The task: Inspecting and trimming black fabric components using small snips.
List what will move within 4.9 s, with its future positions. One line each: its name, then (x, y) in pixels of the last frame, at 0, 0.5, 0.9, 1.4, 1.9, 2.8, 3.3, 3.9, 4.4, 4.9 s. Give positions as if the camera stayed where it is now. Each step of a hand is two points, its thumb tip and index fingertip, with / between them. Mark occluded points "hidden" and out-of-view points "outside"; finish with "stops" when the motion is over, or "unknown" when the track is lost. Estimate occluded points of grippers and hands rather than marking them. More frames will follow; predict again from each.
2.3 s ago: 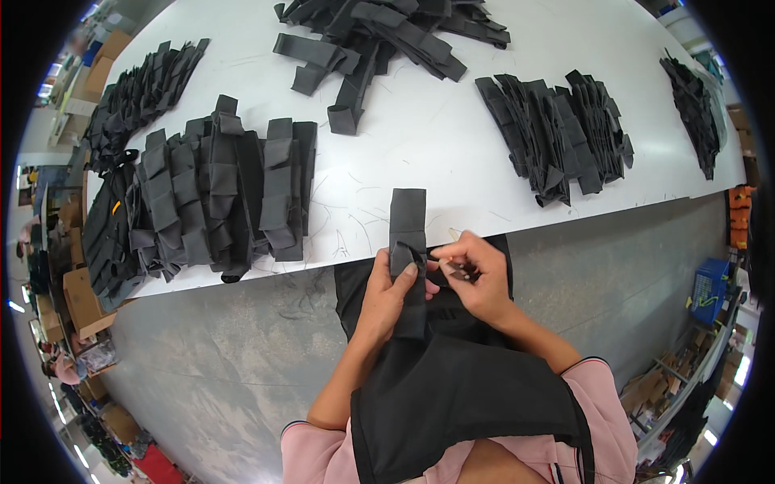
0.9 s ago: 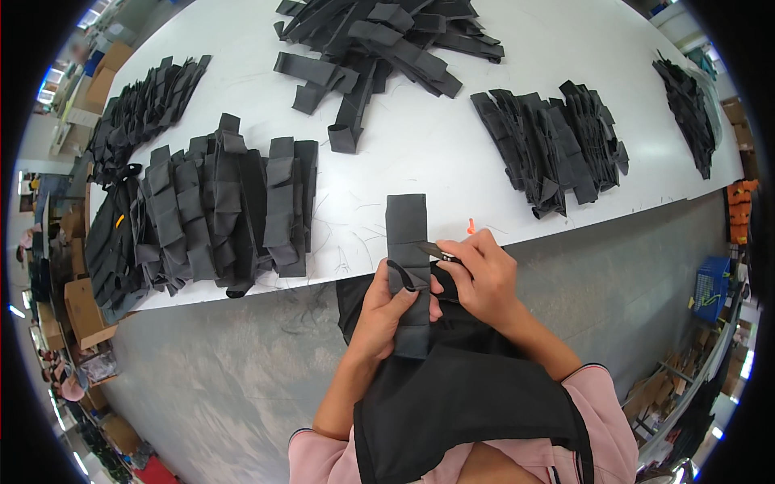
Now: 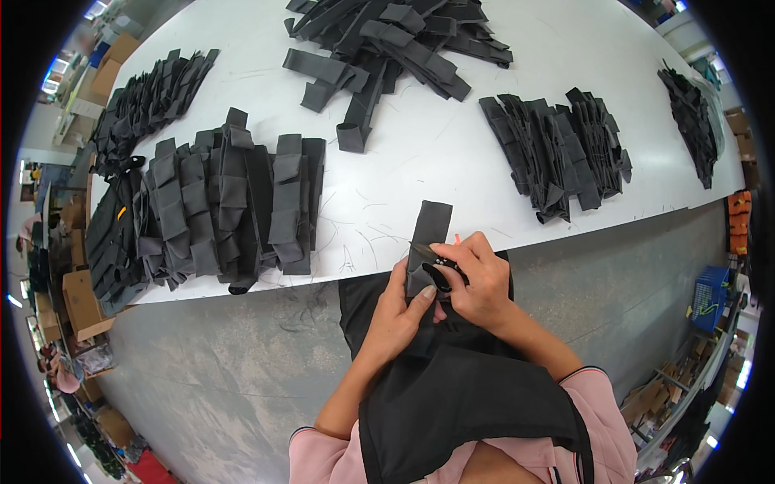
small thread snips with orange cord: (436, 257) (441, 266) (443, 263) (446, 250) (443, 266) (433, 279) (430, 289) (441, 296) (447, 294) (427, 303)
black looped fabric strip: (424, 260) (422, 260) (426, 259) (422, 262) (400, 252) (411, 265) (372, 246) (368, 236) (377, 240) (373, 232)
left hand: (434, 290)/(426, 259) (434, 286)/(415, 254) (437, 288)/(417, 252) (430, 282)/(421, 254) (397, 252)/(407, 245) (416, 279)/(417, 269) (363, 240)/(378, 237) (353, 224)/(369, 219) (358, 226)/(383, 223) (359, 219)/(375, 219)
right hand: (439, 269)/(440, 248) (450, 272)/(441, 251) (453, 266)/(440, 247) (443, 256)/(442, 239) (442, 272)/(440, 254) (442, 282)/(437, 268) (439, 299)/(432, 280) (441, 306)/(438, 287) (444, 307)/(441, 288) (436, 310)/(429, 292)

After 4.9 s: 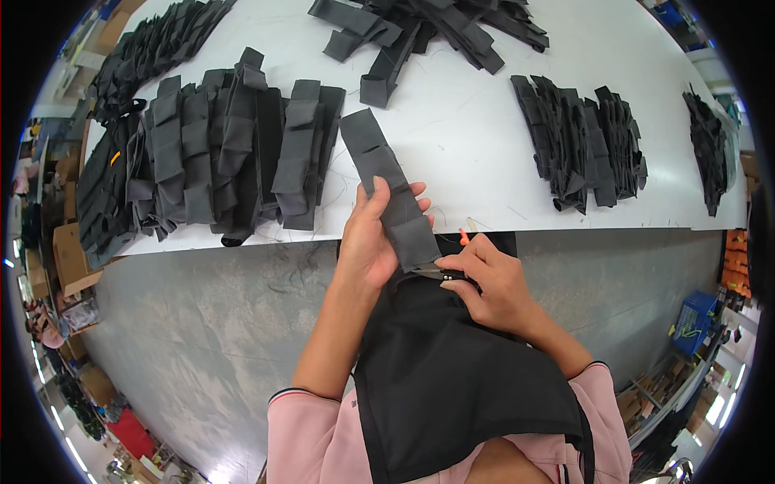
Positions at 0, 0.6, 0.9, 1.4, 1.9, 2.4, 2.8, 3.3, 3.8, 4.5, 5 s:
small thread snips with orange cord: (441, 275) (446, 277) (443, 287) (425, 312) (452, 258) (454, 263) (445, 263) (452, 261) (433, 268) (434, 269) (455, 239)
black looped fabric strip: (390, 191) (394, 195) (393, 194) (394, 203) (397, 203) (396, 203) (402, 207) (405, 208) (408, 210) (406, 208) (432, 233)
left hand: (378, 175)/(393, 177) (375, 178)/(400, 181) (376, 175)/(399, 177) (385, 173)/(395, 172) (396, 181)/(402, 179) (395, 182)/(401, 181) (402, 190)/(405, 184) (405, 191)/(407, 186) (403, 193)/(412, 190) (396, 193)/(413, 196) (433, 263)/(414, 200)
right hand: (449, 283)/(445, 263) (454, 286)/(452, 269) (449, 295)/(444, 276) (431, 292)/(420, 289) (458, 267)/(460, 246) (459, 274)/(460, 253) (453, 274)/(451, 255) (456, 270)/(458, 254) (438, 279)/(439, 261) (439, 278)/(441, 259) (443, 242)/(443, 210)

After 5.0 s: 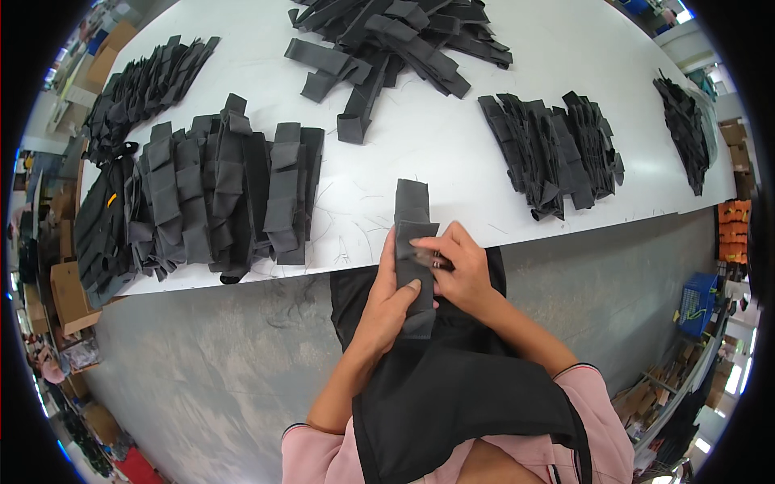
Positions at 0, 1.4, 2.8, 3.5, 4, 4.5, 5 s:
small thread snips with orange cord: (436, 260) (448, 270) (456, 261) (451, 249) (465, 254) (450, 255) (455, 256)
black looped fabric strip: (414, 257) (402, 284) (395, 260) (412, 240) (415, 255) (413, 251) (402, 244)
left hand: (418, 284)/(395, 228) (400, 266)/(403, 249) (393, 223)/(390, 221) (431, 265)/(425, 249) (415, 247)/(415, 249) (422, 254)/(416, 255) (426, 257)/(413, 260)
right hand: (426, 264)/(421, 234) (445, 278)/(450, 261) (448, 272)/(455, 252) (430, 256)/(441, 258) (462, 262)/(470, 245) (448, 262)/(453, 244) (450, 263)/(456, 245)

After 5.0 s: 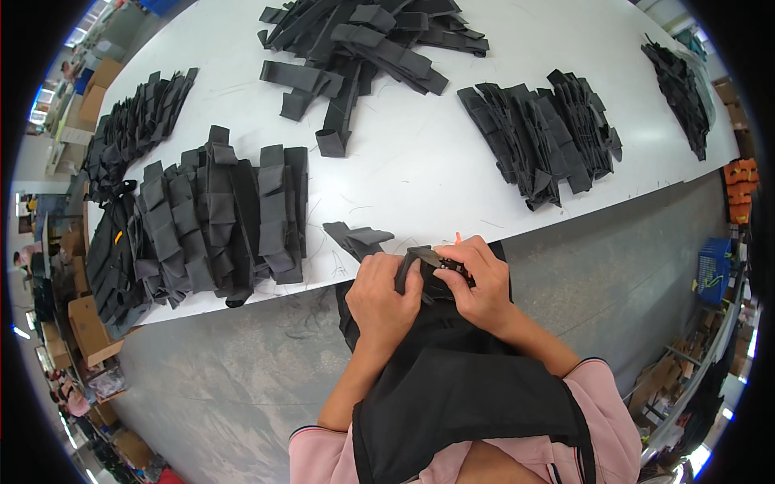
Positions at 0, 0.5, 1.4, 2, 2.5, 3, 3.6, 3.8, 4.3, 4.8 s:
small thread snips with orange cord: (442, 261) (458, 276) (434, 226) (447, 284) (435, 286) (429, 293) (420, 295) (419, 294) (462, 278) (466, 311)
black looped fabric strip: (390, 254) (343, 233) (414, 265) (397, 266) (395, 268) (400, 269) (399, 270) (398, 270) (383, 260) (390, 283)
left hand: (415, 264)/(402, 268) (388, 268)/(395, 250) (425, 282)/(424, 256) (386, 246)/(399, 249) (386, 249)/(399, 255) (388, 252)/(399, 263) (389, 252)/(402, 267) (390, 251)/(403, 263) (366, 241)/(382, 246) (331, 258)/(359, 261)
right hand: (439, 268)/(442, 251) (456, 285)/(456, 267) (414, 234)/(422, 245) (445, 293)/(449, 272) (440, 295)/(442, 276) (434, 302)/(437, 287) (430, 305)/(428, 288) (429, 304)/(428, 288) (448, 288)/(452, 260) (434, 303)/(430, 298)

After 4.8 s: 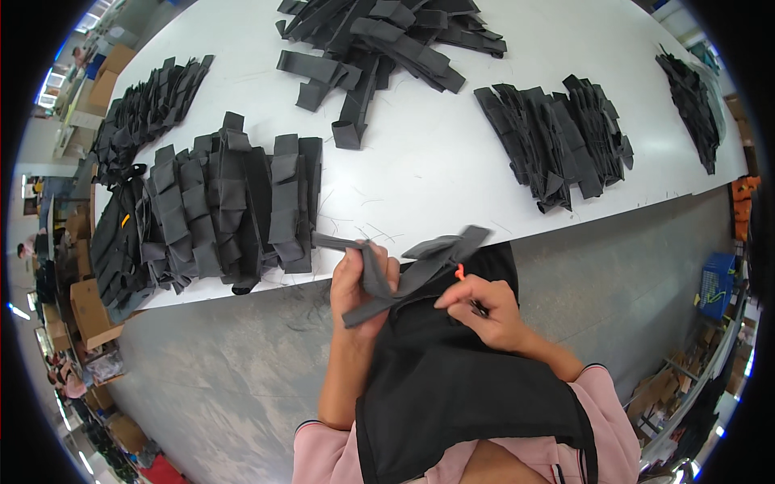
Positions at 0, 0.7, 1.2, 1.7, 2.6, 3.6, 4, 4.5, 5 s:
small thread snips with orange cord: (476, 307) (509, 203) (467, 251) (372, 347) (569, 167) (492, 189) (456, 168) (460, 171) (467, 178)
black looped fabric strip: (400, 276) (274, 197) stops
black looped fabric strip: hidden hidden hidden (521, 129) (492, 147) (413, 182) (436, 193) (431, 196) (436, 202)
left hand: (342, 247)/(371, 251) (227, 226)/(221, 222) (480, 137)/(479, 130) (553, 159)/(533, 144) (487, 151)/(486, 135) (428, 177)/(404, 158) (439, 198)/(438, 170) (413, 196)/(412, 173) (431, 201)/(423, 182)
right hand: (444, 298)/(440, 293) (488, 205)/(473, 212) (260, 411)/(277, 402) (371, 403)/(371, 399) (567, 174)/(562, 167) (480, 201)/(480, 195) (429, 189)/(446, 183) (450, 187)/(455, 170) (457, 199)/(450, 178)

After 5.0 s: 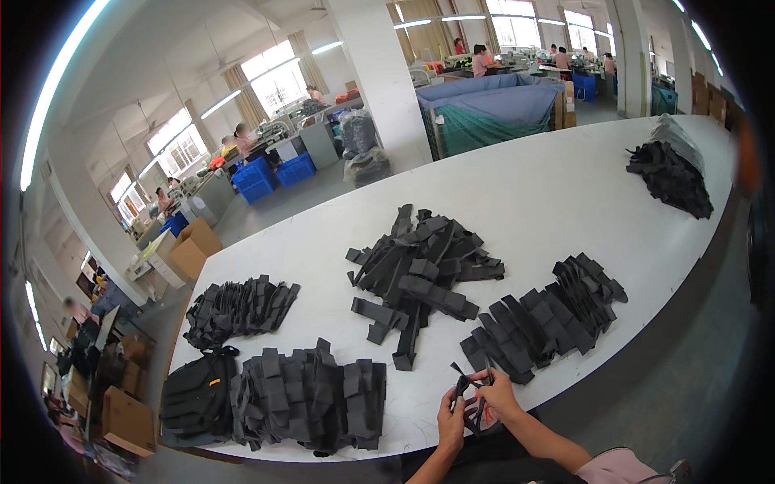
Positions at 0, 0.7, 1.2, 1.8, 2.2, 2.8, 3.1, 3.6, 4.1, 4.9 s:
small thread snips with orange cord: (488, 376) (483, 402) (466, 411) (470, 409) (466, 421) (459, 423) (461, 426) (479, 444) (479, 413) (478, 418)
black looped fabric strip: (469, 397) (458, 419) (448, 429) (451, 435) (444, 442) (444, 445) (443, 446) (456, 429) (449, 408) (457, 407)
left hand: (464, 397)/(459, 386) (443, 390)/(457, 408) (438, 391)/(454, 412) (440, 394)/(457, 415) (443, 397)/(459, 423) (450, 402)/(461, 425) (448, 403)/(461, 426) (453, 403)/(458, 407) (458, 429)/(454, 409) (463, 432)/(459, 410)
right hand: (483, 392)/(477, 379) (478, 414)/(476, 396) (475, 417)/(465, 404) (480, 414)/(471, 403) (480, 419)/(471, 414) (477, 423)/(467, 425) (476, 424)/(468, 424) (479, 437)/(472, 430) (477, 423)/(472, 406) (488, 421)/(487, 412)

